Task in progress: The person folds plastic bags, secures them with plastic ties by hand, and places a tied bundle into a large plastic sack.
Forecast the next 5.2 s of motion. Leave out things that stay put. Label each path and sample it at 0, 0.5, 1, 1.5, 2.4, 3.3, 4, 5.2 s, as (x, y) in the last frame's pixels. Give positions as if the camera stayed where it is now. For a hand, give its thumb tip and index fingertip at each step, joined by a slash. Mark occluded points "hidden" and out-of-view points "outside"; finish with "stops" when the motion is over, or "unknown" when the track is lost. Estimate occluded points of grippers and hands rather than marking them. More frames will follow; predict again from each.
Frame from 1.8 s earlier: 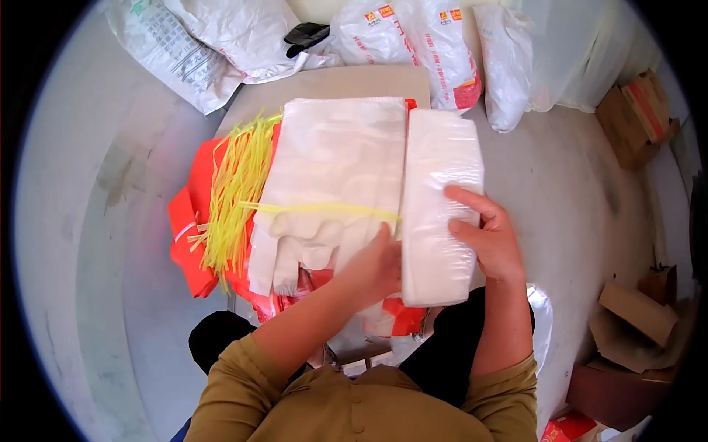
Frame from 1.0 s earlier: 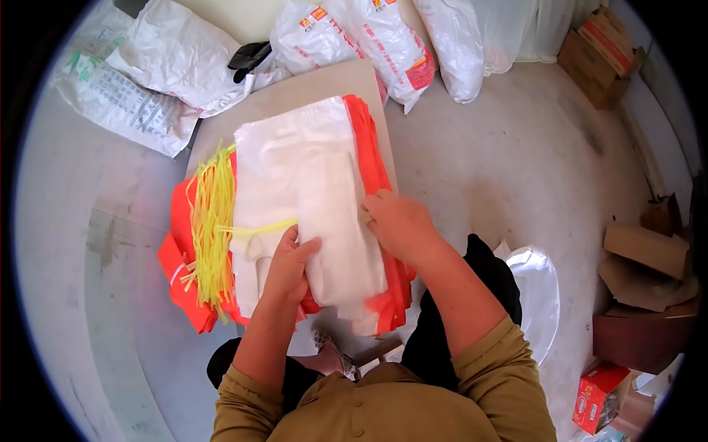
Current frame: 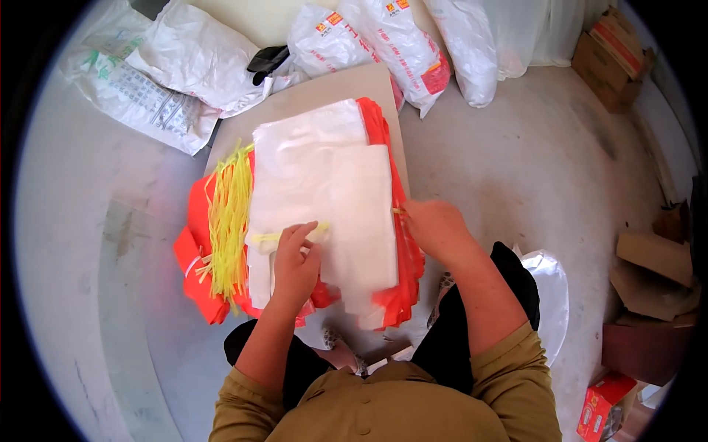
folded bundle of white plastic bags: (363, 223) (363, 223) (363, 223) (363, 223) (357, 224) (352, 223) (354, 220) (349, 217)
yellow plastic tie: (321, 228) (401, 216) (395, 213) (357, 191) (346, 209) (341, 210) (345, 212) (329, 212)
left hand: (319, 248)/(317, 225) (313, 223)/(316, 215) (313, 228)/(323, 222) (319, 235)/(322, 226) (337, 214)/(339, 210) (323, 212)/(334, 203) (323, 219)/(322, 219) (333, 229)/(328, 227)
right hand: (408, 216)/(412, 219) (438, 220)/(438, 223) (401, 212)/(394, 217) (368, 204)/(363, 200) (360, 210)/(352, 201) (357, 213)/(354, 208) (375, 213)/(376, 211) (343, 219)/(348, 219)

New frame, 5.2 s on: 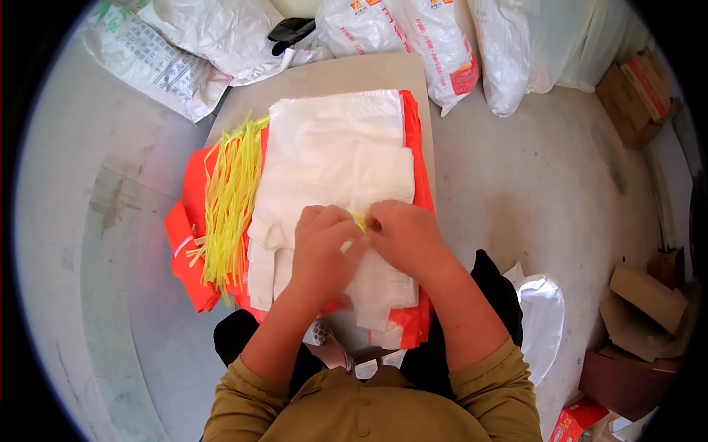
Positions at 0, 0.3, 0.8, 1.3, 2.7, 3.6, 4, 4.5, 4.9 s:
folded bundle of white plastic bags: (379, 227) (371, 231) (374, 244) (374, 241) (371, 246) (369, 247) (369, 248) (378, 238) (379, 240)
yellow plastic tie: (360, 220) (363, 224) (378, 227) (364, 218) (361, 221) (360, 228) (355, 226) (367, 226) (367, 229)
left hand: (360, 239)/(357, 237) (351, 231)/(357, 205) (360, 228)/(358, 221) (358, 222)/(357, 224) (351, 229)/(352, 223) (349, 226)/(350, 223) (340, 218)/(341, 215) (343, 240)/(339, 216) (350, 253)/(348, 234)
right hand: (372, 228)/(376, 228) (372, 229)/(372, 224) (370, 228)/(373, 222) (372, 227)/(373, 219) (368, 223)/(360, 212) (366, 229)/(357, 223) (368, 236)/(369, 233) (410, 222)/(410, 200) (411, 217)/(411, 194)

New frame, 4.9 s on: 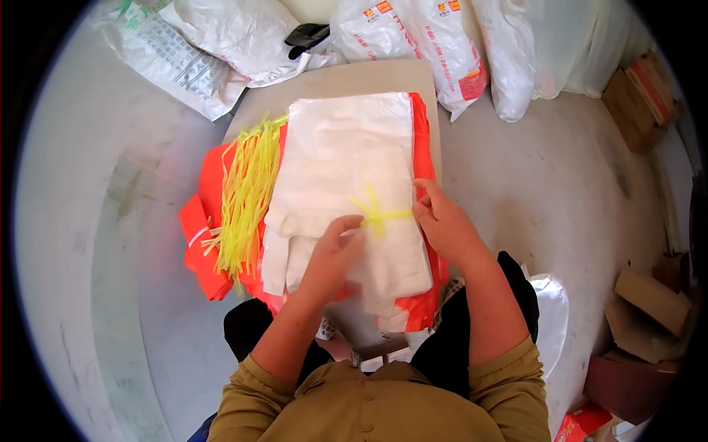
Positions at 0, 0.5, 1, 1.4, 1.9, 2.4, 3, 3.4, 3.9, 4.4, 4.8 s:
folded bundle of white plastic bags: (389, 227) (364, 238) (388, 230) (391, 233) (403, 246) (404, 249) (444, 282) (553, 297) (516, 336) (508, 333) (508, 333)
yellow plastic tie: (378, 217) (363, 229) (380, 232) (381, 235) (405, 254) (403, 248) (445, 286) (562, 307) (515, 350) (513, 339) (513, 339)
left hand: (362, 237)/(360, 222) (338, 236)/(373, 231) (387, 259)/(382, 238) (392, 264)/(382, 237) (404, 290)/(395, 258) (398, 305)/(400, 284) (433, 353)/(435, 313) (453, 405)/(472, 382) (458, 377)/(463, 377) stops
right hand: (419, 205)/(419, 186) (401, 210)/(401, 182) (404, 229)/(412, 183) (403, 226)/(418, 178) (418, 196)/(423, 172) (435, 215)/(449, 180) (456, 318)/(476, 279) (549, 350)/(580, 311) (514, 365)/(526, 350) (503, 365)/(514, 356) (476, 351)/(495, 331)

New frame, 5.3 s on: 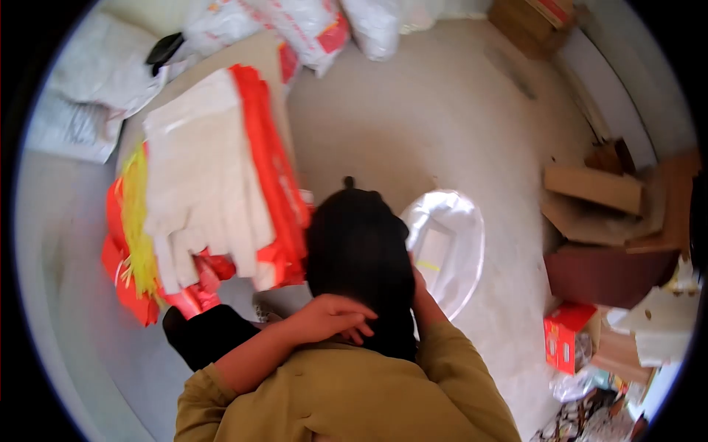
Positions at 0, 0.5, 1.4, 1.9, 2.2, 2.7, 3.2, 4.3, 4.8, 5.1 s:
white plastic bag: (205, 175) (205, 175) (205, 175) (190, 174) (183, 174) (188, 164) (198, 176) (233, 180) (224, 187) (229, 187)
left hand: (360, 317)/(373, 317) (331, 336)/(349, 318) (183, 225)/(176, 210) (162, 217)/(163, 214) (166, 220)/(167, 218) (177, 226)/(169, 216) (189, 261)/(184, 254) (189, 239)/(193, 237) (190, 238)/(191, 229) (191, 239)/(190, 228)
right hand: (396, 269)/(409, 255) (416, 261)/(408, 259) (418, 253)/(410, 249) (429, 197)/(431, 184) (280, 210)/(272, 189) (218, 191)/(214, 188) (257, 184)/(237, 175) (171, 117)/(155, 105) (256, 133)/(271, 105) (251, 121)/(264, 99)

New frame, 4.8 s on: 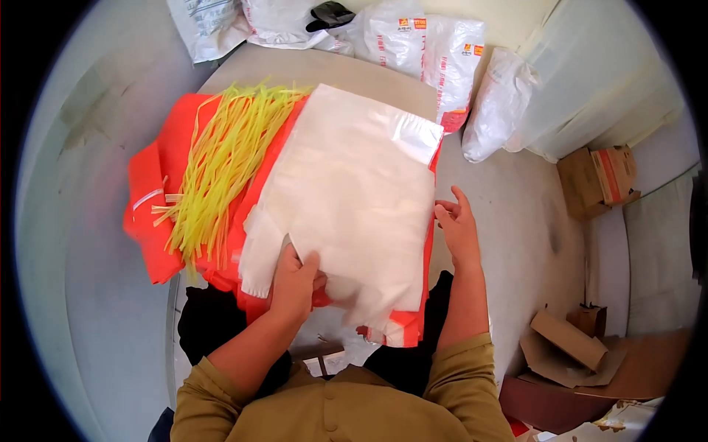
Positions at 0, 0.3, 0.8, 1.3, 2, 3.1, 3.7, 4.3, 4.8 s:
white plastic bag: (363, 221) (358, 218) (364, 219) (366, 211) (370, 221) (361, 210) (355, 208) stops
left hand: (315, 252)/(313, 239) (314, 253)/(311, 237) (314, 256)/(311, 240) (322, 259)/(294, 232) (327, 258)/(328, 240) (337, 265)/(342, 256) (335, 267)/(341, 255) (338, 270)/(316, 232) (330, 267)/(317, 235)
right hand: (437, 209)/(451, 190) (432, 191)/(443, 176) (424, 185)/(442, 164) (418, 181)/(441, 152) (423, 265)/(419, 224) (404, 279)/(381, 262) (386, 257)/(366, 237) (367, 256)/(357, 233) (366, 285)/(358, 274)

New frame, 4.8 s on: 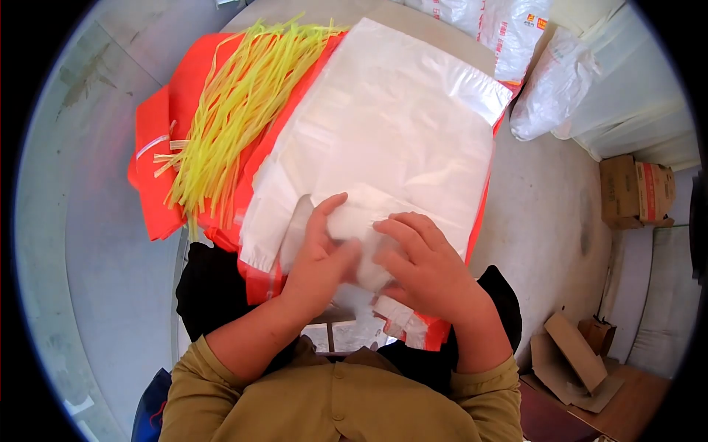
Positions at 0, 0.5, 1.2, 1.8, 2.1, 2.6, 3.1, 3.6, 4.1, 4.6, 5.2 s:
white plastic bag: (393, 171) (397, 171) (398, 168) (396, 175) (393, 177) (395, 186) (396, 187) (399, 189) (402, 192) (405, 212) (407, 201)
left hand: (353, 244)/(342, 200) (360, 254)/(360, 212) (365, 252)/(349, 203) (336, 246)/(342, 227) (335, 220)/(333, 211) (328, 201)/(323, 167) (330, 195)/(321, 163) (346, 231)/(367, 190) (335, 222)/(355, 197) (336, 224)/(346, 212) (334, 215)/(319, 159)
right hand: (395, 274)/(387, 262) (400, 248)/(399, 230) (402, 244)/(393, 219) (430, 249)/(419, 237) (428, 206)/(428, 189) (441, 183)/(447, 152) (467, 220)/(469, 196) (450, 242)/(435, 210) (463, 235)/(448, 212) (475, 231)/(466, 227) (473, 213)/(470, 198)

